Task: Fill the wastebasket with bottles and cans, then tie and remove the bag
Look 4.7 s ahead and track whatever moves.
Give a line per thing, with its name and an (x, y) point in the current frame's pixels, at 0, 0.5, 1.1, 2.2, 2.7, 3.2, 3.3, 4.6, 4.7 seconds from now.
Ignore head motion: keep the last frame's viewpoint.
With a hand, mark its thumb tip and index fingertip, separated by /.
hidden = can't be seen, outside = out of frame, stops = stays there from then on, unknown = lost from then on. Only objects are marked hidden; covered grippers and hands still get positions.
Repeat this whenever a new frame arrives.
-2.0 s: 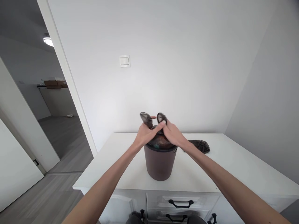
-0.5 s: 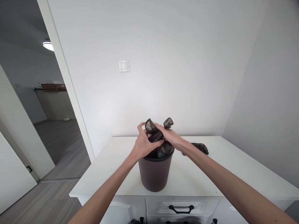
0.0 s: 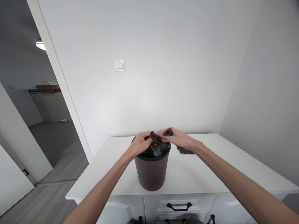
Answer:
black trash bag filled with bottles and cans: (154, 148) (157, 148) (155, 145) (150, 147) (158, 126) (213, 141) (229, 145) (219, 156) (219, 156)
left hand: (154, 138)/(156, 143) (159, 134)/(158, 143) (153, 119)/(154, 123) (146, 119)/(148, 123) (133, 157)/(126, 143) (150, 164)/(145, 152) (152, 162)/(147, 151) (122, 172)/(116, 168) (123, 173)/(118, 168)
right hand: (156, 134)/(160, 143) (162, 129)/(161, 128) (164, 130)/(160, 123) (149, 140)/(152, 142) (167, 104)/(170, 107) unknown

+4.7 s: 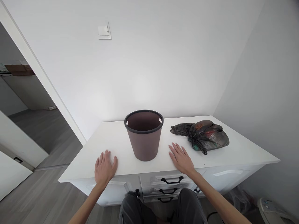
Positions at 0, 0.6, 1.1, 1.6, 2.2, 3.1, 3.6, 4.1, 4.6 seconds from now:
empty black trash bag: (183, 129) (183, 129) (183, 129) (183, 129) (183, 129) (183, 129) (183, 129) (177, 135) (160, 174)
left hand: (115, 157)/(110, 152) (115, 158)/(111, 152) (116, 157)/(112, 152) (116, 158)/(113, 152) (121, 161)/(118, 152) (122, 160)/(119, 150) (121, 159)/(119, 150) (122, 160)/(120, 150) (147, 173)/(148, 159)
right hand: (170, 154)/(170, 146) (172, 154)/(171, 146) (173, 154)/(172, 146) (173, 155)/(172, 147) (171, 155)/(170, 147) (171, 153)/(170, 145) (173, 137)/(177, 131) (170, 151)/(171, 146) unknown

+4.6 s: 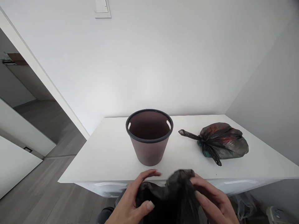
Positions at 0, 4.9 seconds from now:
left hand: (153, 197)/(153, 173) (55, 130)/(50, 150)

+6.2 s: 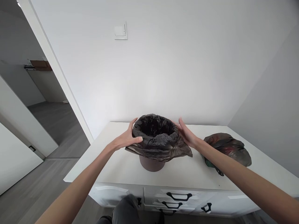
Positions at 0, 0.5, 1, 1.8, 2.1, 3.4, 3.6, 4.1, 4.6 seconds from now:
mauve plastic wastebasket: (153, 147) (153, 147) (153, 147) (188, 125) (192, 125) (196, 124) stops
empty black trash bag: (157, 138) (155, 141) (152, 143) (188, 123) (192, 123) (196, 122) stops
left hand: (144, 139)/(137, 118) (144, 167)/(141, 137) (130, 158)/(129, 147) stops
right hand: (177, 119)/(166, 119) (168, 161)/(167, 137) (167, 151)/(160, 141) (193, 121)/(195, 117) (198, 121)/(198, 116) (184, 157)/(183, 157) stops

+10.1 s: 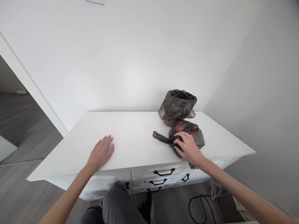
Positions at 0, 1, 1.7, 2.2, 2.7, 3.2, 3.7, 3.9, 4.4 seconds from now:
black trash bag filled with bottles and cans: (187, 138) (151, 129) (147, 133) (148, 139) (150, 142) (148, 147) (152, 149) (149, 149) (146, 146)
left hand: (113, 146)/(113, 139) (127, 140)/(131, 147) (135, 149)/(134, 150) (128, 149)/(128, 147) (130, 144)/(128, 145) (126, 143)/(127, 143) (105, 145)/(107, 134) (133, 169)/(146, 163) (129, 152)/(131, 149)
right hand: (176, 145)/(174, 145) (143, 142)/(140, 141) (141, 148)/(137, 145) (151, 146)/(149, 145) (163, 137)/(162, 139) (157, 161)/(146, 157) (166, 161)/(153, 157) (170, 168)/(153, 158) (172, 154)/(164, 142)

